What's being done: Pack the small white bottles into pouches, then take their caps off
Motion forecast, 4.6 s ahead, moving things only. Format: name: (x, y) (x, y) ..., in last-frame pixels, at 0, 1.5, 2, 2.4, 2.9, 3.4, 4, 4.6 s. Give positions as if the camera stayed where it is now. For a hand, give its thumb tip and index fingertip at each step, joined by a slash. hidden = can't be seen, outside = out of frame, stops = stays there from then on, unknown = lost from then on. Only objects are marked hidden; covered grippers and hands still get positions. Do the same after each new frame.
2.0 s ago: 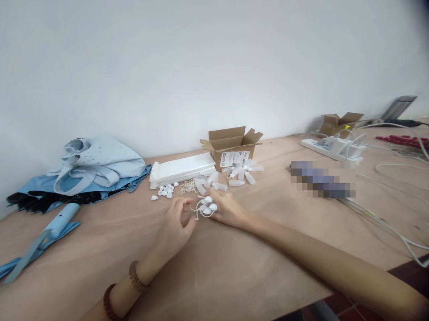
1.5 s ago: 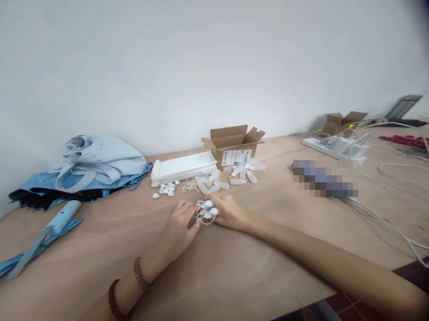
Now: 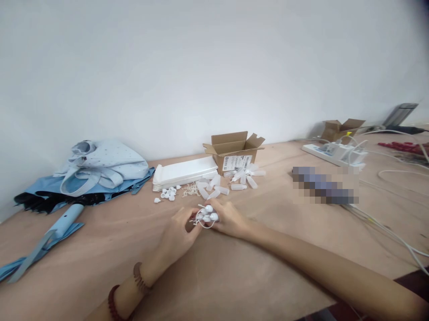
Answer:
small white bottle cap: (198, 217) (188, 226) (184, 224) (183, 223) hidden hidden hidden hidden
small white bottle cap: (209, 209) (209, 214) (208, 214) (207, 216) stops
small white bottle cap: (214, 217) (216, 221) (214, 221) (213, 224) (212, 228) stops
small white bottle cap: (206, 218) (208, 223) (206, 221) (205, 224) stops
left hand: (201, 221)/(203, 215) (202, 220)/(205, 212) (199, 216)/(201, 216) (199, 215)/(199, 219) (199, 210)/(196, 223) (199, 213)/(199, 216) (200, 215)/(199, 218) (199, 209)/(190, 225)

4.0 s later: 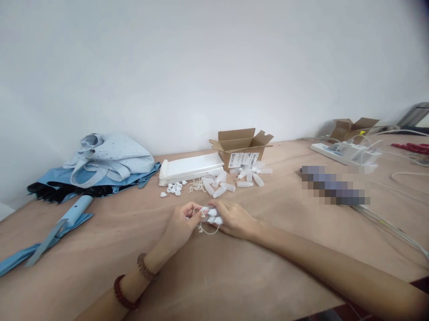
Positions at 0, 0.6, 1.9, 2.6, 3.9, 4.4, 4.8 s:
left hand: (208, 210)/(206, 213) (206, 204)/(197, 219) (206, 205)/(200, 217) (199, 203)/(194, 216) (207, 218)/(209, 219) (202, 217)/(205, 214) (204, 216)/(208, 212)

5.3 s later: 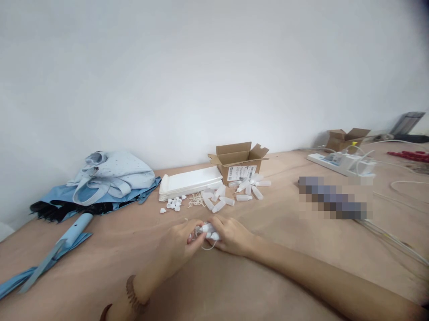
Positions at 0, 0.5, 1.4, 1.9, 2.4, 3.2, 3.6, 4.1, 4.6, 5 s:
small white bottle cap: (206, 228) (206, 230) (206, 231) (206, 232) (204, 231) (186, 214) (187, 234) hidden hidden hidden
small white bottle cap: (214, 236) (216, 238) (216, 238) (216, 238) (217, 238) (217, 235) (217, 235) (217, 238) (211, 240) (208, 246)
left hand: (203, 234)/(205, 230) (207, 234)/(207, 237) (207, 234)/(207, 232) (207, 234)/(205, 235) (203, 228)/(200, 243) (186, 209)/(190, 220) (207, 231)/(202, 242) (214, 241)/(216, 240) (207, 243)/(210, 240) (213, 247)/(208, 254)

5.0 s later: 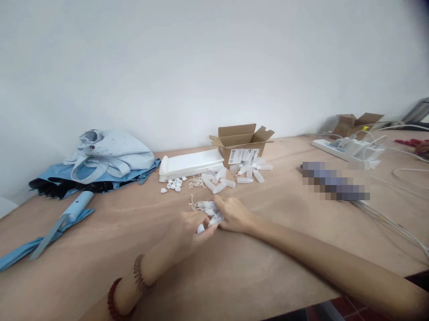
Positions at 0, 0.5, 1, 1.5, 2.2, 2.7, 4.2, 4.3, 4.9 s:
small white bottle cap: (208, 223) (209, 219) (210, 220) (209, 220) (207, 218) (200, 213) hidden hidden hidden
left hand: (213, 224)/(207, 230) (210, 221)/(207, 223) (213, 220)/(203, 231) (213, 216)/(206, 233) (212, 210)/(207, 228) (198, 208)/(207, 214) (212, 210)/(210, 218) (211, 209)/(210, 217) (208, 209)/(203, 219)
right hand: (216, 218)/(214, 208) (218, 217)/(215, 206) (218, 217)/(215, 206) (217, 217)/(215, 206) (216, 217)/(215, 206) (217, 213)/(214, 199) (216, 217)/(213, 203) (216, 217)/(214, 203) (217, 217)/(214, 208)

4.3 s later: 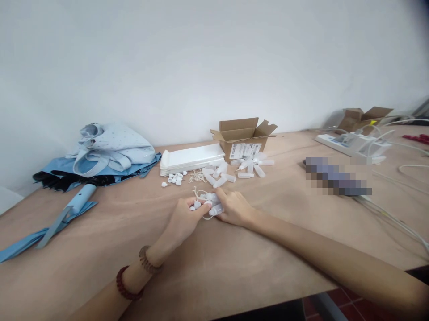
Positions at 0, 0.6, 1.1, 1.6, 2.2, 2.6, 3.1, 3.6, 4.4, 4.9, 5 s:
small white bottle cap: (208, 204) (206, 206) (207, 205) (206, 207) (206, 205) (206, 203) (207, 204) (206, 205) (184, 187) (173, 188) (173, 188)
left hand: (211, 203)/(210, 210) (208, 202)/(203, 212) (210, 204)/(204, 210) (211, 201)/(205, 213) (210, 204)/(209, 207) (208, 202)/(209, 205) (208, 203)/(206, 203) (208, 200)/(201, 216) (184, 185)/(185, 193) (171, 184)/(174, 185) (169, 183)/(173, 184)

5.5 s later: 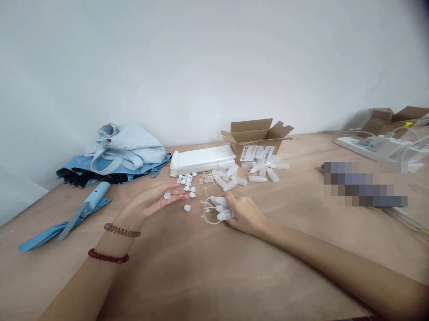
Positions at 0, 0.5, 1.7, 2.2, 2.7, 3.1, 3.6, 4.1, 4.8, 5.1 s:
left hand: (181, 185)/(182, 183) (182, 202)/(173, 193) (198, 192)/(181, 182) (190, 189)/(182, 179) (196, 192)/(205, 185) (195, 192)/(204, 189) (197, 194)/(202, 190) (183, 182)/(182, 176) (177, 191)/(175, 183) (175, 187)/(171, 180)

